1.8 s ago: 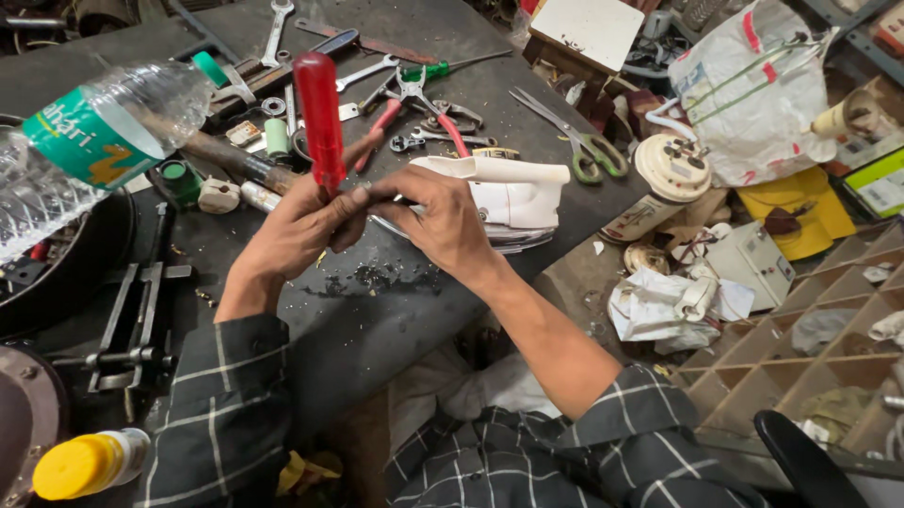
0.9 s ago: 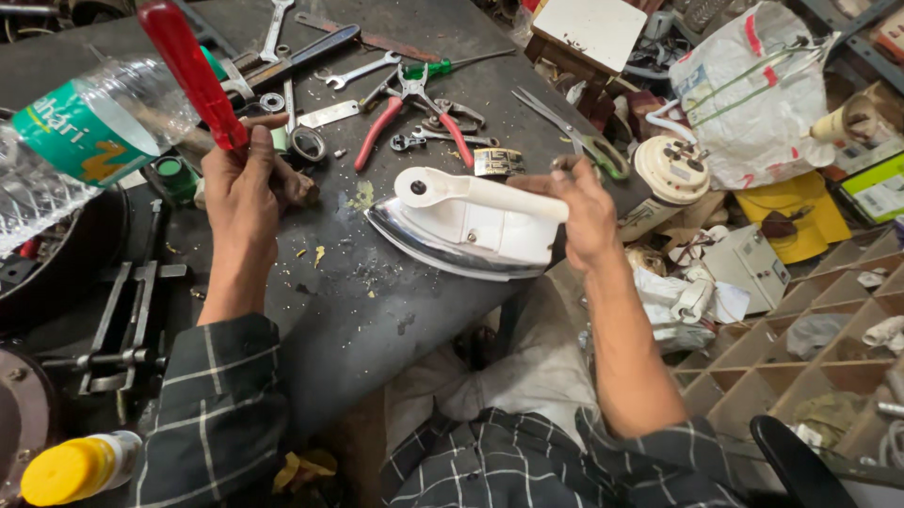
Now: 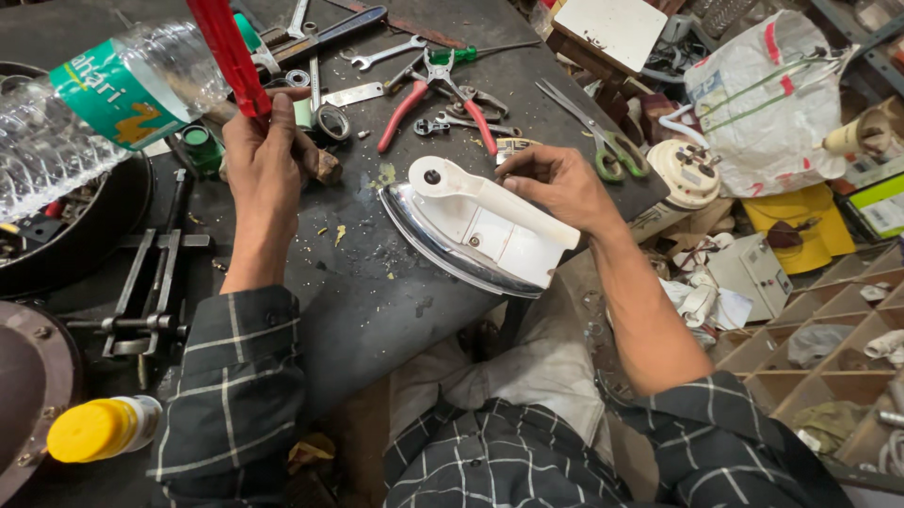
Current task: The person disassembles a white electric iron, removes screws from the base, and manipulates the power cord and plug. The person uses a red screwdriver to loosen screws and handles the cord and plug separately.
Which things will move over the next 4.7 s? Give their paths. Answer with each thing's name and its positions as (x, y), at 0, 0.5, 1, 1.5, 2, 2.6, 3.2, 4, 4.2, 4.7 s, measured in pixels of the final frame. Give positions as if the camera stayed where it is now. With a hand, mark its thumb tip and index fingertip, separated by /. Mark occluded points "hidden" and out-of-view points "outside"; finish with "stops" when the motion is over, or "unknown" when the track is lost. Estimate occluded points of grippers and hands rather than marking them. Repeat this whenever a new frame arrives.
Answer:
right hand: (510, 186)/(503, 172) (510, 191)/(500, 186) (508, 196)/(495, 189) (501, 197)/(493, 181) (504, 198)/(491, 184) (511, 207)/(499, 189) (508, 211)/(498, 192) (511, 200)/(495, 188) (506, 204)/(496, 188) (509, 211)/(500, 189)

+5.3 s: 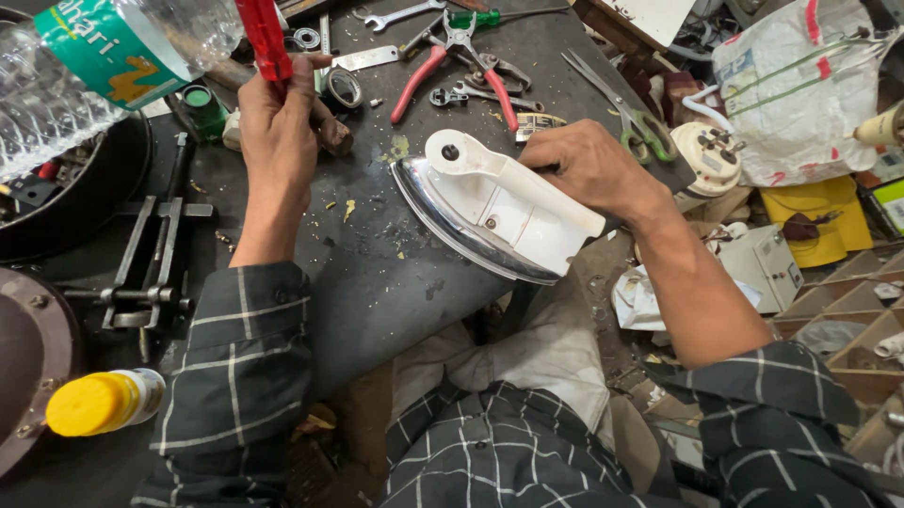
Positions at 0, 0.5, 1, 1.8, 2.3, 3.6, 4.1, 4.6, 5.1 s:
red screwdriver: (271, 54) (419, 117) (635, 49) (605, 96) (592, 97) (591, 99) (588, 96) (598, 90) (587, 87)
left hand: (300, 54)/(328, 58) (407, 130)/(407, 108) (453, 155)/(417, 62) (454, 172)/(430, 110) stops
right hand: (529, 183)/(523, 169) (430, 174)/(424, 61) (593, 79)/outside (576, 133)/(692, 44) (541, 136)/(661, 21) (562, 106)/(615, 27) (570, 122)/(602, 26) (578, 92)/outside (562, 101)/(613, 16)

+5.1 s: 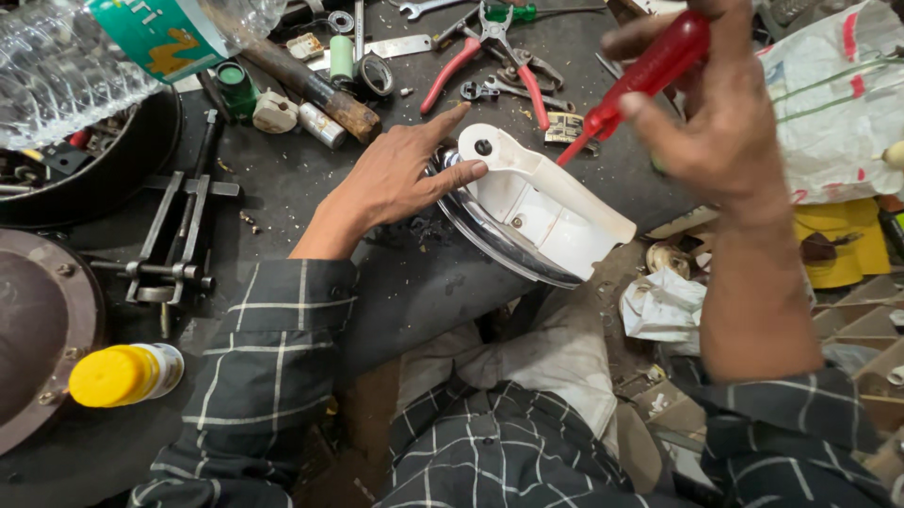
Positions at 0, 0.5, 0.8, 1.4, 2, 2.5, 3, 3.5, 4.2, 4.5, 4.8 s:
red screwdriver: (636, 87) (635, 91) (636, 88) (628, 97) (640, 90) (622, 94) (626, 92) (625, 97) (747, 153) (642, 158) (629, 160)
left hand: (483, 169)/(460, 102) (484, 170)/(460, 103) (483, 169)/(460, 101) (482, 189)/(464, 104) (469, 204)/(470, 115) stops
right hand: (607, 101)/(672, 15) (615, 117)/outside (603, 136)/(646, 23) (614, 112)/(638, 20) (609, 94)/(669, 8) (590, 107)/(639, 14) (591, 119)/(651, 25) (586, 111)/(656, 36) (701, 186)/(898, 104) (605, 186)/(713, 96) (589, 188)/(684, 99)

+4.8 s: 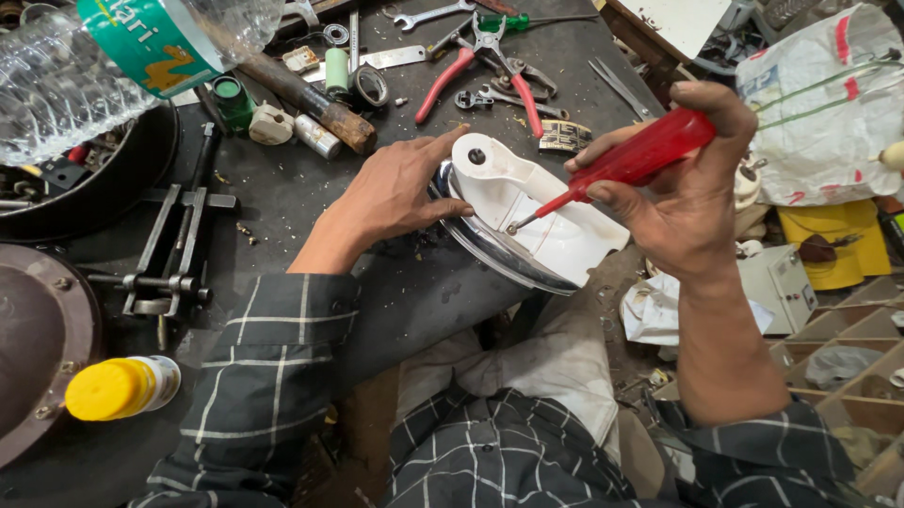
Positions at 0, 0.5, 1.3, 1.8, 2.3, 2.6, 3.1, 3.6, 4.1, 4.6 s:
red screwdriver: (621, 167) hidden hidden hidden hidden hidden (769, 95) (574, 156) (559, 115) (559, 115)
small black plastic knob: (465, 99) (465, 99) (465, 99) (465, 99) (465, 99) (465, 99) (465, 99) (465, 99) (472, 100) (487, 87)
left hand: (466, 214)/(466, 125) (466, 214)/(466, 124) (465, 213)/(463, 122) (466, 215)/(464, 123) (477, 211)/(465, 123) (480, 208)/(465, 119) (413, 116)/(405, 51) (414, 119)/(410, 87) (404, 116)/(401, 86) (415, 124)/(411, 97)
right hand: (583, 195)/(673, 106) (604, 200)/(621, 121) (591, 183)/(595, 117) (573, 185)/(594, 105) (594, 196)/(601, 122) (575, 197)/(604, 111) (752, 140)/(863, 82) (574, 202)/(586, 187) (478, 120)/(463, 82) (494, 103)/(486, 75)

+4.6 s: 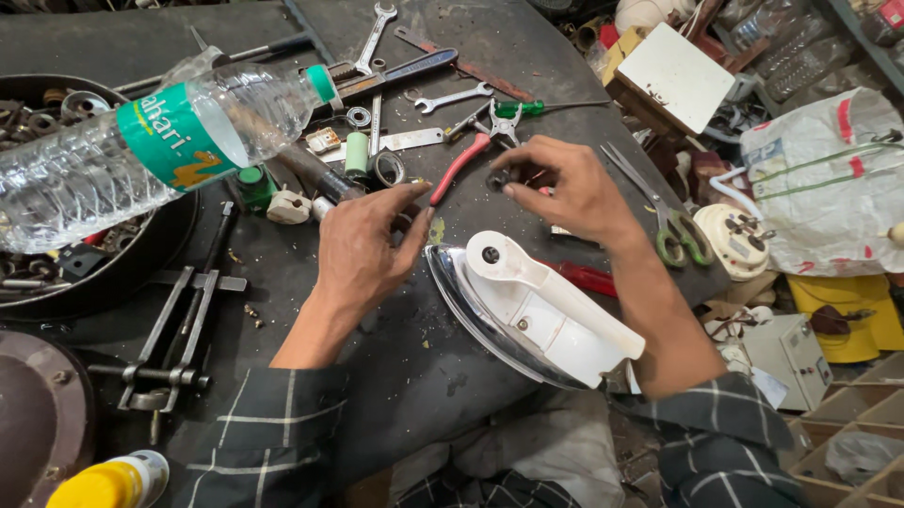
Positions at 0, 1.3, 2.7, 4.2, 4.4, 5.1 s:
small black plastic knob: (501, 178) (497, 243) (486, 242) (484, 238) (483, 237) (486, 248)
left hand: (429, 215)/(427, 188) (485, 276)/(484, 175) (481, 278)/(468, 176) (489, 264)/(472, 197) (487, 264)/(461, 193) (479, 258)/(446, 195)
right hand: (508, 193)/(500, 166) (515, 264)/(508, 233) (512, 269)/(492, 245) (508, 269)/(497, 241) (502, 267)/(497, 242) (494, 256)/(467, 230)

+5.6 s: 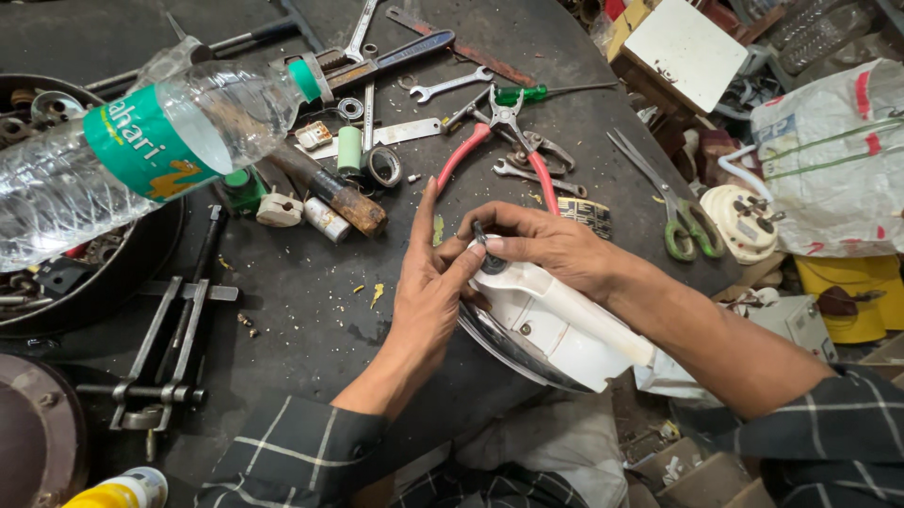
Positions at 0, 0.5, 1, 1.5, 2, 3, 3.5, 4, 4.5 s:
left hand: (479, 252)/(431, 183) (481, 257)/(440, 189) (489, 267)/(447, 189) (479, 260)/(442, 185) (492, 276)/(459, 160) (509, 307)/(479, 264) (535, 329)/(489, 274) (408, 451)/(352, 438) outside
right hand: (494, 242)/(465, 232) (501, 244)/(460, 231) (500, 248)/(458, 212) (506, 253)/(470, 199) (668, 337)/(661, 299) (676, 433)/(670, 405) (646, 424)/(630, 399) (533, 364)/(522, 342) (505, 346)/(499, 331)

